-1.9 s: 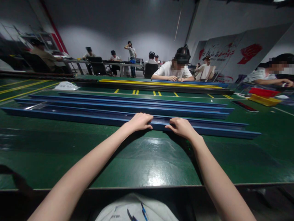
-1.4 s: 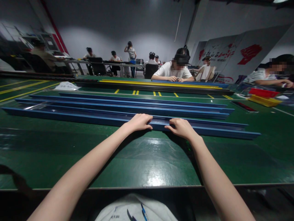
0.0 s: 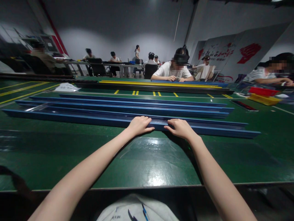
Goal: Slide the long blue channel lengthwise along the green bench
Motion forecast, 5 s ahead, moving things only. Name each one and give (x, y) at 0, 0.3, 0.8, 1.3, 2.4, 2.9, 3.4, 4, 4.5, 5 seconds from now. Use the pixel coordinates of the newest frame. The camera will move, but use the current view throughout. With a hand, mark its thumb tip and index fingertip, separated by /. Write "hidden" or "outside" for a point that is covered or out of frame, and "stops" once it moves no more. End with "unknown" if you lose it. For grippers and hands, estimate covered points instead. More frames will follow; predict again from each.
long blue channel: (130, 122) (131, 122) (131, 122) (131, 121) (133, 121) (133, 122) (138, 123) (140, 123) (143, 123) (145, 123)

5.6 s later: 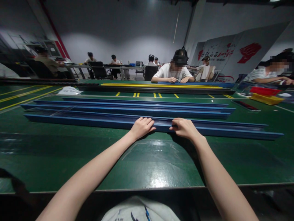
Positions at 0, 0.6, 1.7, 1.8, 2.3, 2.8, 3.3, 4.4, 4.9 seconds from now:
right hand: (171, 127)/(173, 128) (167, 130)/(168, 128) (166, 130)/(163, 124) stops

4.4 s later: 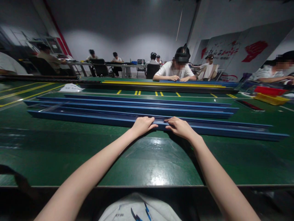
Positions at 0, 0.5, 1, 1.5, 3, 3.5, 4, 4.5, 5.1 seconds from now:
long blue channel: (155, 123) (155, 123) (155, 123) (155, 123) (156, 123) (156, 123) (161, 123) stops
right hand: (166, 126)/(164, 123) (166, 127)/(164, 124) (166, 127)/(164, 123) (166, 127)/(164, 123) (165, 126)/(167, 127) (165, 126)/(168, 127) (171, 126)/(174, 128) (165, 126)/(169, 127) (166, 125)/(170, 127)

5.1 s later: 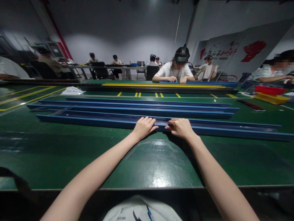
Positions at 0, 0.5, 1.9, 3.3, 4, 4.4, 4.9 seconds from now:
long blue channel: (163, 125) (168, 126) stops
right hand: (166, 127)/(171, 128) (173, 127)/(178, 129) (167, 127)/(171, 126) (168, 128)/(168, 128) (168, 128)/(167, 127) (167, 130)/(165, 126) (167, 129)/(165, 124)

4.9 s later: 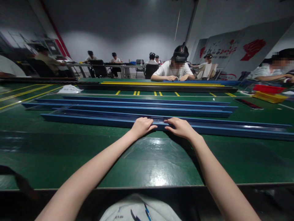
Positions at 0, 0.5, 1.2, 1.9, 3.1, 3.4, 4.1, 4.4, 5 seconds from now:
long blue channel: (168, 124) (168, 124) (168, 124) (169, 124) (175, 125) (176, 124) (176, 125) (179, 125) (179, 124)
right hand: (166, 127)/(164, 122) (166, 127)/(166, 123) (167, 127)/(166, 123) (165, 126)/(168, 126) (171, 126)/(175, 127) (168, 126)/(171, 126) (166, 125)/(168, 125) (170, 125)/(173, 126) (171, 125)/(174, 126)

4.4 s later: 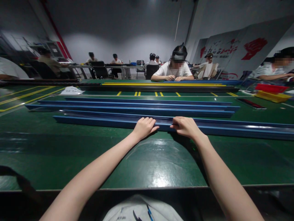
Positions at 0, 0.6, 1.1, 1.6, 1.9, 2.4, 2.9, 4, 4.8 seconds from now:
right hand: (172, 126)/(175, 126) (173, 126)/(176, 126) (167, 127)/(172, 126) (169, 127)/(174, 126) (171, 126)/(176, 127) (168, 128)/(169, 127) (167, 128)/(167, 126) (168, 128)/(167, 123) (168, 127)/(172, 124)

